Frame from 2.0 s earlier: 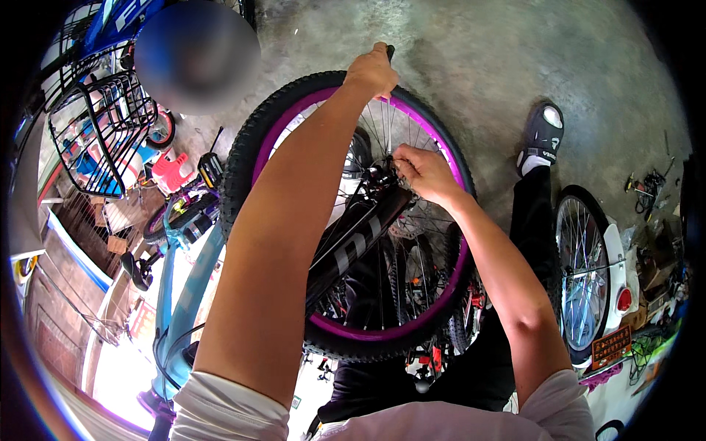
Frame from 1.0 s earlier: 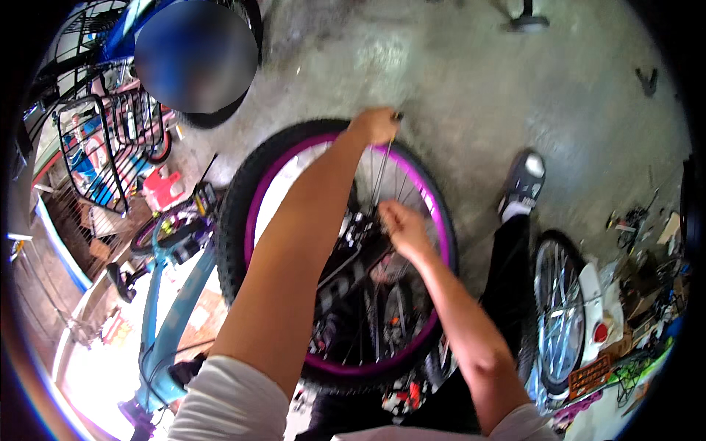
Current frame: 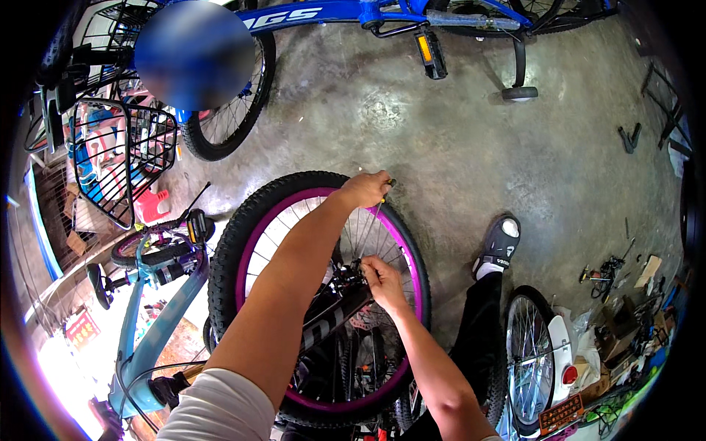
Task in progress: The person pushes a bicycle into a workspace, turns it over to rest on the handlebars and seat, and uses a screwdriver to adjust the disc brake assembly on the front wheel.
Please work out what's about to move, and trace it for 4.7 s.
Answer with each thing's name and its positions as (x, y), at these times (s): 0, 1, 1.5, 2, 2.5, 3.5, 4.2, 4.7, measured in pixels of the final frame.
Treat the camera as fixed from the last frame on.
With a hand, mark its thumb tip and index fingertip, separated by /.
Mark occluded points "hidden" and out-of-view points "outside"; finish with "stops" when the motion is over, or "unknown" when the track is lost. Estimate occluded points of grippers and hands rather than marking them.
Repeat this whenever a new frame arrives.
T-handle driver with black and yellow grip: (378, 209) (378, 205) (377, 210) (367, 204) (364, 202) (369, 205) stops
left hand: (387, 187)/(384, 179) (391, 180)/(383, 174) (390, 181)/(388, 181) (377, 187)/(370, 172) (378, 190)/(371, 175) (386, 160)/(382, 165) (390, 177)/(381, 183) (385, 178)/(377, 181)

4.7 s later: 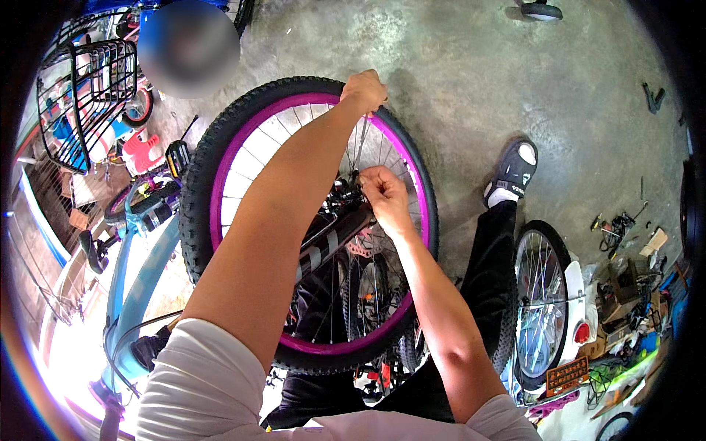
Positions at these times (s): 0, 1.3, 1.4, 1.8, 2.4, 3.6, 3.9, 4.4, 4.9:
T-handle driver with black and yellow grip: (367, 120) (364, 118) (365, 121) (369, 118) (366, 117) (383, 97) (375, 110) (366, 120) (367, 123)
left hand: (386, 88)/(377, 91) (372, 94)/(371, 80) (374, 95)/(374, 81) (390, 91)/(375, 80) (370, 110)/(368, 97) (431, 49)/(412, 60) (422, 69)/(399, 81) (405, 78)/(367, 81) (402, 82)/(358, 79)

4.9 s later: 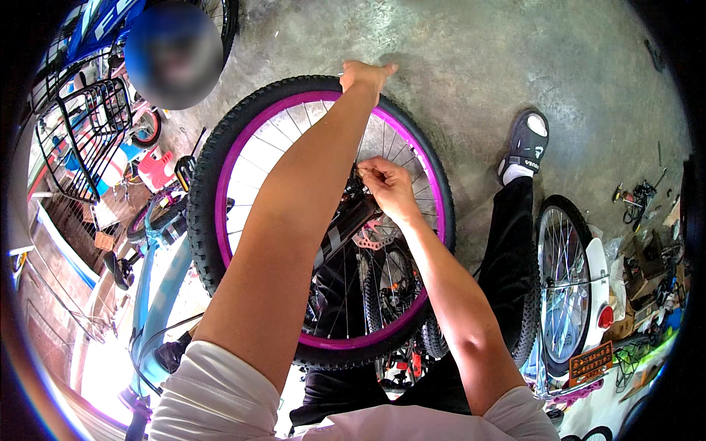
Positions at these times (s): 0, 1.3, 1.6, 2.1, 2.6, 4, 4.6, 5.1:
T-handle driver with black and yellow grip: (366, 114) (352, 104) (356, 107) (361, 108) (368, 109) (357, 91) (416, 137) (389, 116)
left hand: (394, 68)/(351, 71) (350, 75)/(350, 77) (366, 97)/(360, 87) (385, 102)/(370, 82) (396, 93)/(382, 82) (364, 59)/(346, 55) (427, 164)/(394, 151) (240, 361)/(206, 342)
right hand: (358, 173)/(356, 168) (353, 176)/(349, 171) (360, 176)/(357, 171) (359, 177)/(357, 172) (359, 177)/(357, 173) (365, 169)/(365, 165) (414, 152)/(408, 108) (378, 121)/(384, 103)

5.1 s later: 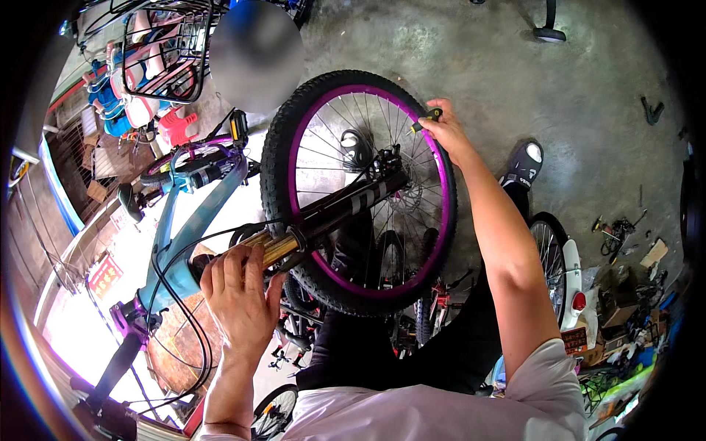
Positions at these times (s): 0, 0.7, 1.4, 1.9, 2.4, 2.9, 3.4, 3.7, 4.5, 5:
T-handle driver with black and yellow grip: (428, 119) (411, 130) (404, 134) (399, 137) (402, 139) (406, 140) (411, 138) (412, 138) (418, 131) (435, 103)
left hand: (284, 276)/(258, 250) (286, 260)/(258, 245) (279, 256)/(259, 245) (280, 259)/(258, 247) (281, 255)/(258, 246) (268, 254)/(261, 245) (270, 260)/(264, 247) stops
right hand: (420, 120)/(425, 109) (403, 123)/(406, 120) (398, 124)/(398, 122) (397, 124)/(394, 120) (395, 123)/(400, 121) (400, 120)/(406, 121) (402, 124)/(411, 123) (401, 123)/(412, 124) (405, 121)/(416, 121) (427, 105)/(434, 108)

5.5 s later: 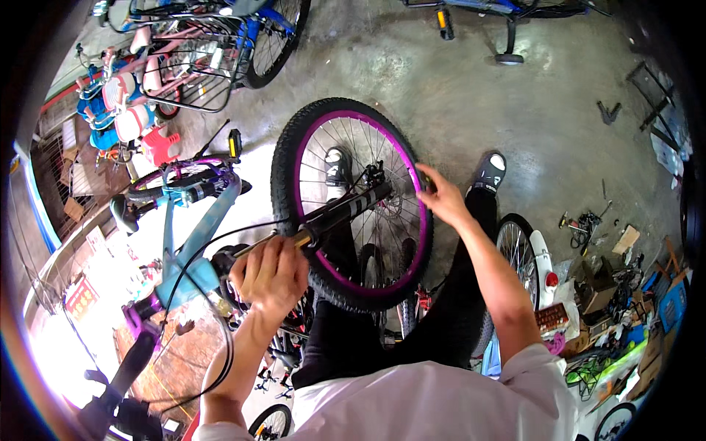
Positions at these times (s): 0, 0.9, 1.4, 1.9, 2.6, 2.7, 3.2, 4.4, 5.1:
light blue bicycle with purple rims: (190, 276) (158, 369) (176, 310) (172, 299) (171, 289) (161, 300) (165, 288) (171, 273) (173, 268)
T-handle driver with black and yellow grip: (428, 185) (497, 297) (463, 324) (425, 348) (421, 366) (410, 352) (418, 226) (429, 329) (466, 266)
left hand: (293, 250)/(289, 241) (158, 363)/(119, 347) (179, 320)/(127, 271) (148, 300)/(119, 259) (143, 272)/(126, 243) (134, 278)/(98, 243) (156, 281)/(100, 254) (129, 242)/(118, 234) (126, 236)/(115, 230)
right hand: (417, 195)/(419, 172) (499, 261)/(497, 243) (391, 307)/(397, 298) (392, 283)/(393, 273) (391, 288)/(409, 281) (380, 275)/(393, 265) (372, 213)/(362, 176) (423, 233)/(448, 186) (459, 188)/(455, 193)

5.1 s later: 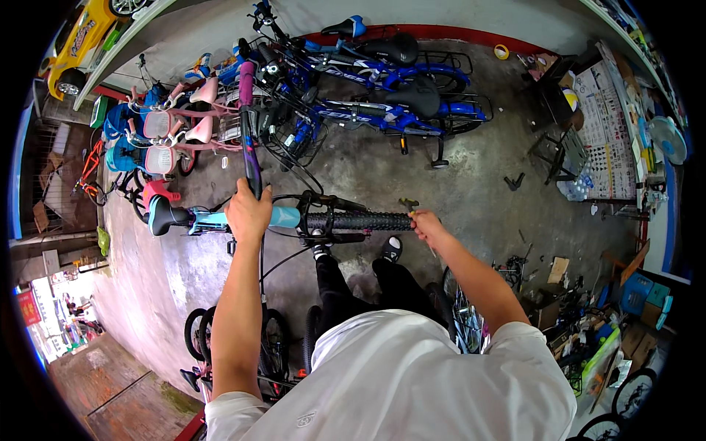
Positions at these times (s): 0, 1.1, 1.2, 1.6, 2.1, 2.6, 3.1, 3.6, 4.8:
light blue bicycle with purple rims: (285, 217) (285, 214) (285, 214) (283, 219) (283, 220) (273, 229) (288, 228) stops
T-handle driver with black and yellow grip: (418, 222) (421, 101) (423, 100) (423, 109) stops
left hand: (266, 189)/(246, 188) (258, 197)/(241, 202) (258, 198)/(241, 202) (260, 200)/(239, 204) (261, 199)/(250, 198) (240, 214)/(230, 217) (258, 217)/(247, 221) (258, 217)/(249, 223) (264, 220)/(256, 224)
right hand: (410, 209)/(408, 212) (425, 122)/(428, 121) (426, 124)/(430, 122) (398, 168)/(402, 158) (349, 226)/(348, 213) (490, 256)/(500, 243) (464, 267)/(469, 248) (418, 261)/(419, 237) (378, 249)/(372, 224)

